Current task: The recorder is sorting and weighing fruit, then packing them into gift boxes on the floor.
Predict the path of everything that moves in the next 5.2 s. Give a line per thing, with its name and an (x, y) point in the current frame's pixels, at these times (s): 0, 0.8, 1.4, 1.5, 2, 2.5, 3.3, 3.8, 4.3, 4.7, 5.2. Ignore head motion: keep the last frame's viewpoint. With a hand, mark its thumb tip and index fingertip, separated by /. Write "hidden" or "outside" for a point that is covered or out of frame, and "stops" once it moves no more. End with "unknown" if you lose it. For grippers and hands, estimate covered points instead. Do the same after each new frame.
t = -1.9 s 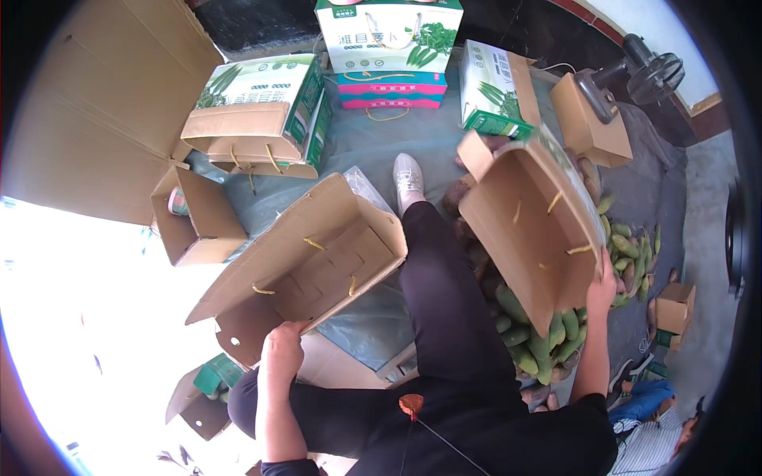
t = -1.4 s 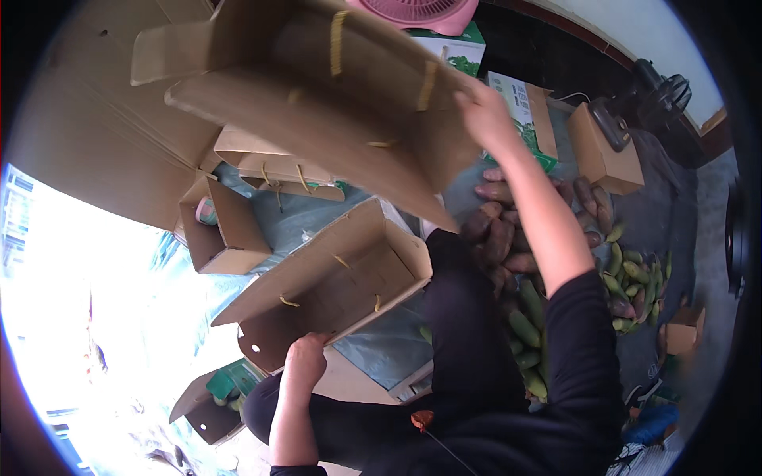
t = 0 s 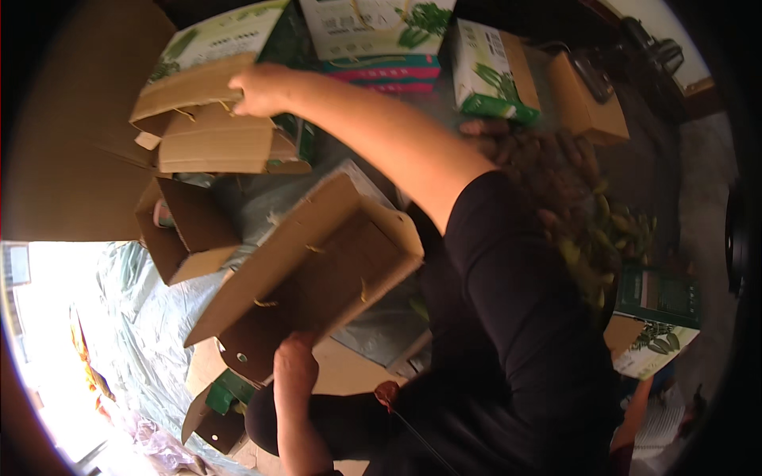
open cardboard gift box with yellow handles: (310, 274) (301, 268) (303, 267) (303, 268) (305, 264) (301, 265) (290, 304) (317, 268) (320, 256) (316, 250) (315, 250)
green and white gift box: (214, 71) (253, 72) stops
green and white gift box: (652, 319) (652, 319) (553, 225) (545, 218) (543, 208) (339, 14) (180, 37) (186, 38) stops
left hand: (303, 352)/(315, 337) (299, 343)/(306, 324) (296, 344)/(303, 324) (297, 344)/(305, 326) (302, 342)/(310, 324) (301, 340)/(311, 323) (321, 338)/(329, 329) (306, 336)/(319, 320) (308, 330)/(316, 312) stops
right hand: (235, 116)/(233, 88) (508, 267)/(509, 256) (566, 269)/(551, 271) (577, 267)/(559, 264) (581, 249)/(577, 243) (551, 82)/(526, 47) (148, 48)/(145, 50) (154, 113)/(160, 115) (524, 210)/(524, 200) (532, 284)/(544, 274) (546, 294)/(549, 292)

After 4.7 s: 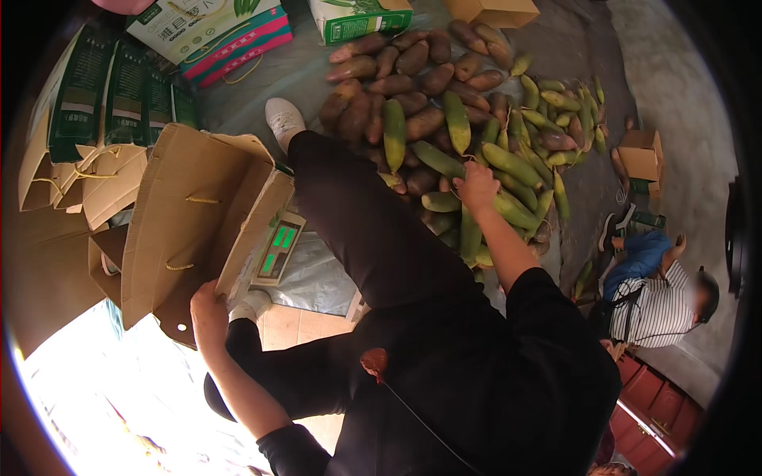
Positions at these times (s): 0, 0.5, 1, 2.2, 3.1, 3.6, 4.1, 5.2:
green and white gift box: hidden (632, 339) (632, 339) (632, 339) (453, 33) (453, 37) (426, 21) outside
green radish: (470, 233) (470, 222) (371, 134) hidden hidden hidden hidden hidden
right hand: (456, 183)/(466, 168) (479, 189)/(481, 185) (443, 85)/(429, 83) (328, 137)/(326, 126) (461, 70)/(478, 69) (465, 66)/(464, 70) (484, 68)/(479, 68) (453, 187)/(456, 177)

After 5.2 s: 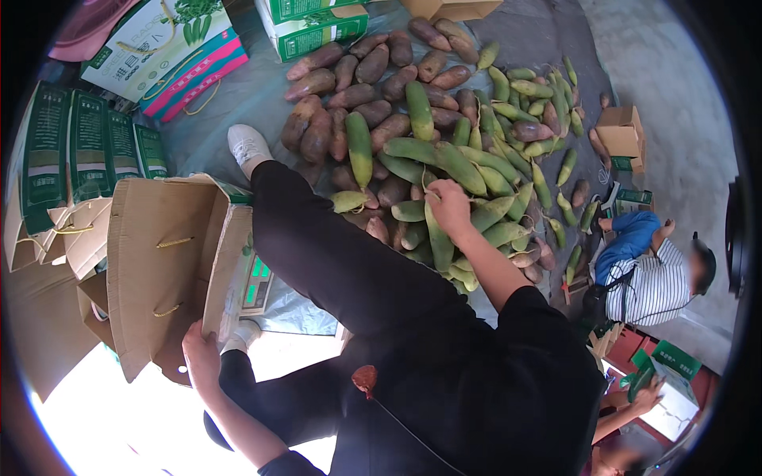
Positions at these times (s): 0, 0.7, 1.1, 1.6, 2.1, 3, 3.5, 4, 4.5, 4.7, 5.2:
open cardboard gift box with yellow handles: (179, 274) (180, 272) (178, 270) (177, 241) (182, 265) (183, 268) (174, 266) (169, 277) (174, 269) stops
green radish: (462, 169) (428, 153) (265, 88) (164, 307) (200, 278) stops
green radish: hidden hidden hidden hidden hidden (486, 175) (390, 110) (167, 252) (200, 251) stops
right hand: (428, 199)/(431, 188) (434, 174)/(442, 141) (263, 155)/(256, 75) (181, 313)/(158, 301) (285, 177)/(277, 150) (476, 186)/(494, 179) (378, 126)/(392, 82) (158, 270)/(121, 270) (367, 131)/(361, 115) (462, 152)/(457, 143) (469, 198)/(473, 197)

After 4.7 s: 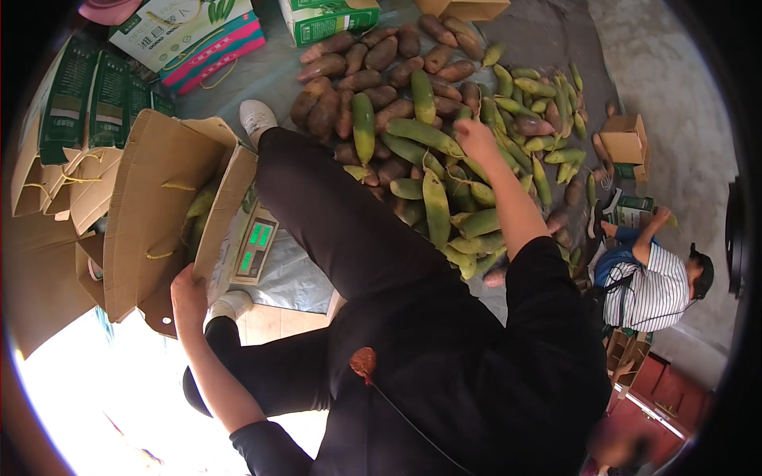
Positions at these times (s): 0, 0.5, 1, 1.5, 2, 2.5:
open cardboard gift box with yellow handles: (176, 220) (180, 218) (178, 216) (172, 216) (175, 190) (179, 214)
green radish: (458, 190) (461, 190) (457, 171) (168, 128) (162, 250) hidden
right hand: (462, 135)/(457, 127) (468, 184)/(472, 183) (459, 148)/(460, 148) (262, 20)/(242, 32) (146, 209)/(145, 203) (276, 111)/(268, 102)

